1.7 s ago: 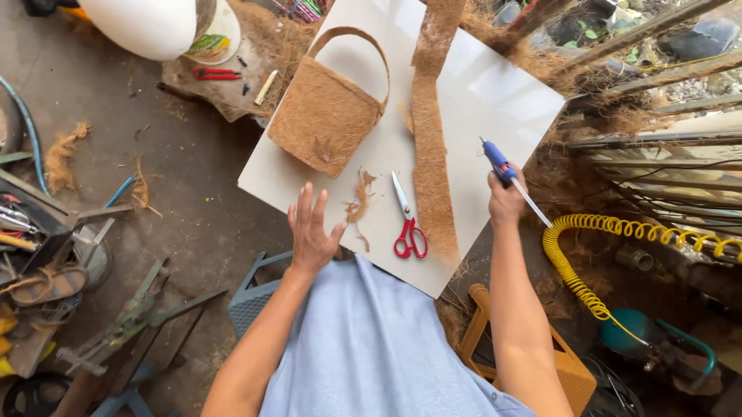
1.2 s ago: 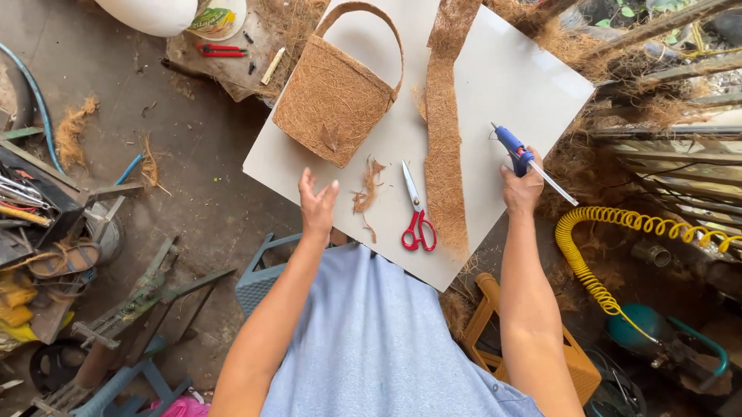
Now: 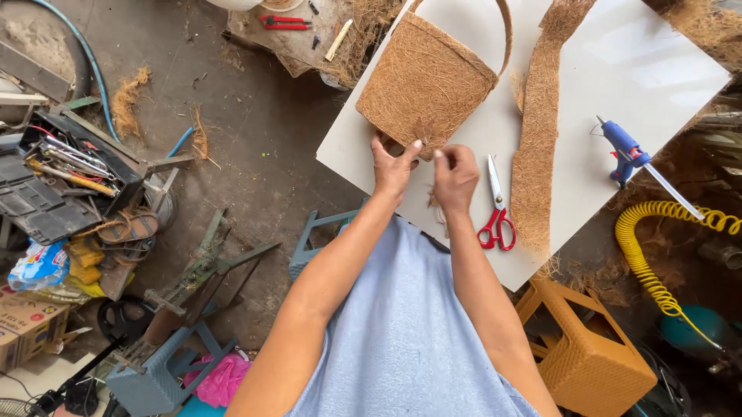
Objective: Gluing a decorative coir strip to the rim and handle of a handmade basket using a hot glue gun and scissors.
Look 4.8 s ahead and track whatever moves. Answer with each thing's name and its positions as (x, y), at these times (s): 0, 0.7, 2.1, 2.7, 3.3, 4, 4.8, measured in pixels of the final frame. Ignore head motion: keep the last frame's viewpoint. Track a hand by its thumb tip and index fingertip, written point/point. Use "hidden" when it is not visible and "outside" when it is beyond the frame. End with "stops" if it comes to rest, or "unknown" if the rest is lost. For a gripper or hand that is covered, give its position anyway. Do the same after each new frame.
right hand: (438, 151)/(440, 153) (470, 154)/(478, 145) (445, 147)/(443, 158) (433, 160)/(441, 167) (431, 150)/(430, 151) (453, 158)/(451, 157) (445, 161)/(442, 163)

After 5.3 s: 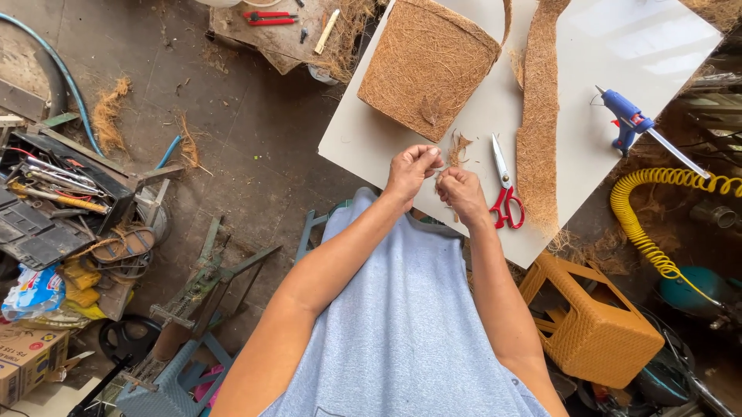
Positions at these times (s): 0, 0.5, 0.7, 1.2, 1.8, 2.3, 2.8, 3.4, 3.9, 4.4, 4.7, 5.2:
coir basket with handle: (428, 67) (428, 67) (428, 67) (428, 67) (439, 68) (417, 68) (422, 105) (425, 125) (420, 134) (427, 148) (430, 153) (366, 174)
left hand: (437, 150)/(439, 149) (338, 211)/(341, 210) (240, 252)/(240, 252) (302, 231)/(303, 237) (420, 43)/(404, 56) (395, 85)/(351, 65) (380, 128)/(346, 99) (391, 127)/(378, 104) (387, 138)/(376, 115) (392, 157)/(388, 142) (403, 157)/(400, 157) (375, 147)/(391, 152)
right hand: (440, 180)/(437, 184) (456, 201)/(444, 202) (453, 192)/(448, 189) (431, 164)/(438, 180) (431, 139)/(447, 125) (446, 110)/(467, 92) (475, 119)/(484, 87) (469, 128)/(480, 99) (460, 137)/(470, 111) (473, 152)/(481, 125) (478, 151)/(484, 122) (410, 157)/(408, 130)

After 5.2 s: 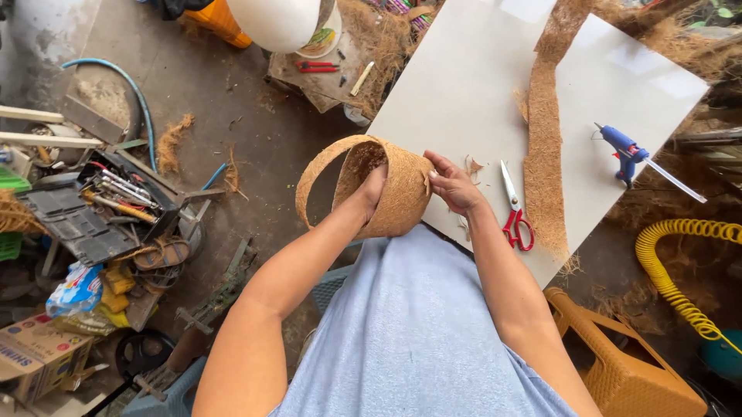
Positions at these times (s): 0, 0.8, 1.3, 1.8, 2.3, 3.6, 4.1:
coir basket with handle: (388, 188) (379, 204) (383, 203) (401, 195) (434, 198) (530, 21) (560, 10)
left hand: (397, 153)/(410, 162) (308, 206)/(329, 207) (317, 218)/(340, 217) (389, 170)/(408, 174) (413, 156)/(432, 161) (514, 147)/(470, 118) (530, 129)/(463, 95)
right hand: (428, 175)/(427, 154) (418, 177)/(421, 176) (425, 204)/(422, 178) (448, 197)/(440, 171) (483, 176)/(469, 146) (541, 138)/(551, 107) (563, 142)/(615, 110)

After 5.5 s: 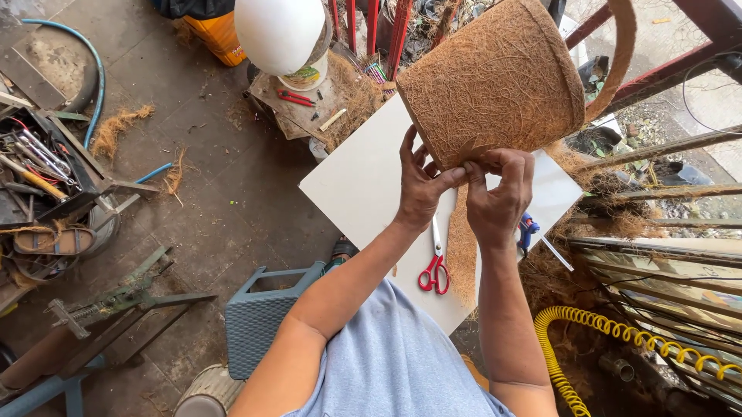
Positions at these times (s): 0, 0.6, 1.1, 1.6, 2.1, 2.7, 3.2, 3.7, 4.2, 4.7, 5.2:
coir basket with handle: (489, 83) (484, 84) (480, 85) (476, 82) (467, 87) (482, 93) (484, 96) (478, 97) (445, 131) (381, 189) (363, 172)
left hand: (462, 172)/(412, 126) (459, 176)/(406, 122) (458, 175)/(402, 125) (456, 174)/(397, 122) (448, 173)/(391, 124) (459, 185)/(399, 126) (448, 184)/(401, 127) (442, 179)/(405, 128) (397, 169)/(369, 137) (386, 157)/(386, 139) (353, 141)/(355, 135)
right hand: (471, 158)/(484, 156) (486, 160)/(491, 157) (481, 162)/(493, 158) (473, 159)/(487, 149) (473, 169)/(493, 148) (470, 161)/(476, 157) (560, 129)/(559, 126) (545, 136)/(552, 142) (509, 143)/(513, 142) (410, 161)/(415, 162) (415, 246)/(413, 246)

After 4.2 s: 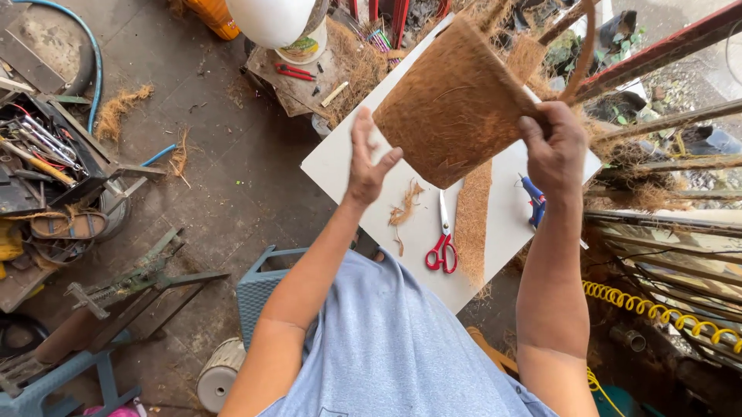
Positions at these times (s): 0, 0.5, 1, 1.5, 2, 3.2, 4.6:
coir basket with handle: (452, 104) (385, 168) (366, 149) (367, 149) (362, 146) stops
small thin coir strand: (400, 244) (400, 244) (400, 244) (410, 243) (420, 242) (437, 213) (408, 197)
left hand: (400, 149)/(370, 114) (389, 135)/(389, 115) (355, 118)/(357, 110) (361, 118)/(356, 99) (379, 190)/(385, 175) (434, 208)/(437, 205) (406, 187)/(397, 199)
right hand: (523, 117)/(528, 114) (415, 138)/(421, 139) (423, 226)/(421, 226) (394, 237)/(397, 238) (417, 246)/(419, 242) (441, 217)/(440, 216) (407, 197)/(409, 195)

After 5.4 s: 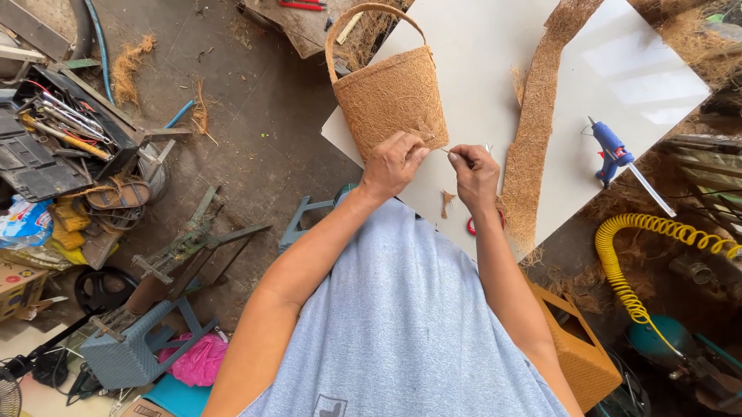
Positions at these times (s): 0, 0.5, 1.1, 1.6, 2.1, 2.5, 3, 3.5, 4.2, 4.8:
small thin coir strand: (443, 149) (438, 140) (441, 141) (439, 141) (440, 142) (441, 143) (441, 143) (433, 148) (415, 162) (404, 158)
left hand: (426, 150)/(422, 147) (420, 165)/(435, 141) (412, 166)/(436, 137) (416, 174)/(443, 147) (416, 171)/(441, 142) (417, 174)/(440, 143) (417, 175)/(440, 143) (422, 189)/(411, 172) (412, 167)/(371, 163) (403, 160)/(358, 154)
right hand: (451, 154)/(452, 153) (444, 144)/(445, 142) (451, 143)/(450, 139) (448, 145)/(449, 139) (448, 148)/(450, 140) (450, 144)/(450, 137) (451, 142)/(451, 134) (442, 148)/(444, 142) (419, 173)/(426, 153) (412, 165)/(413, 156)

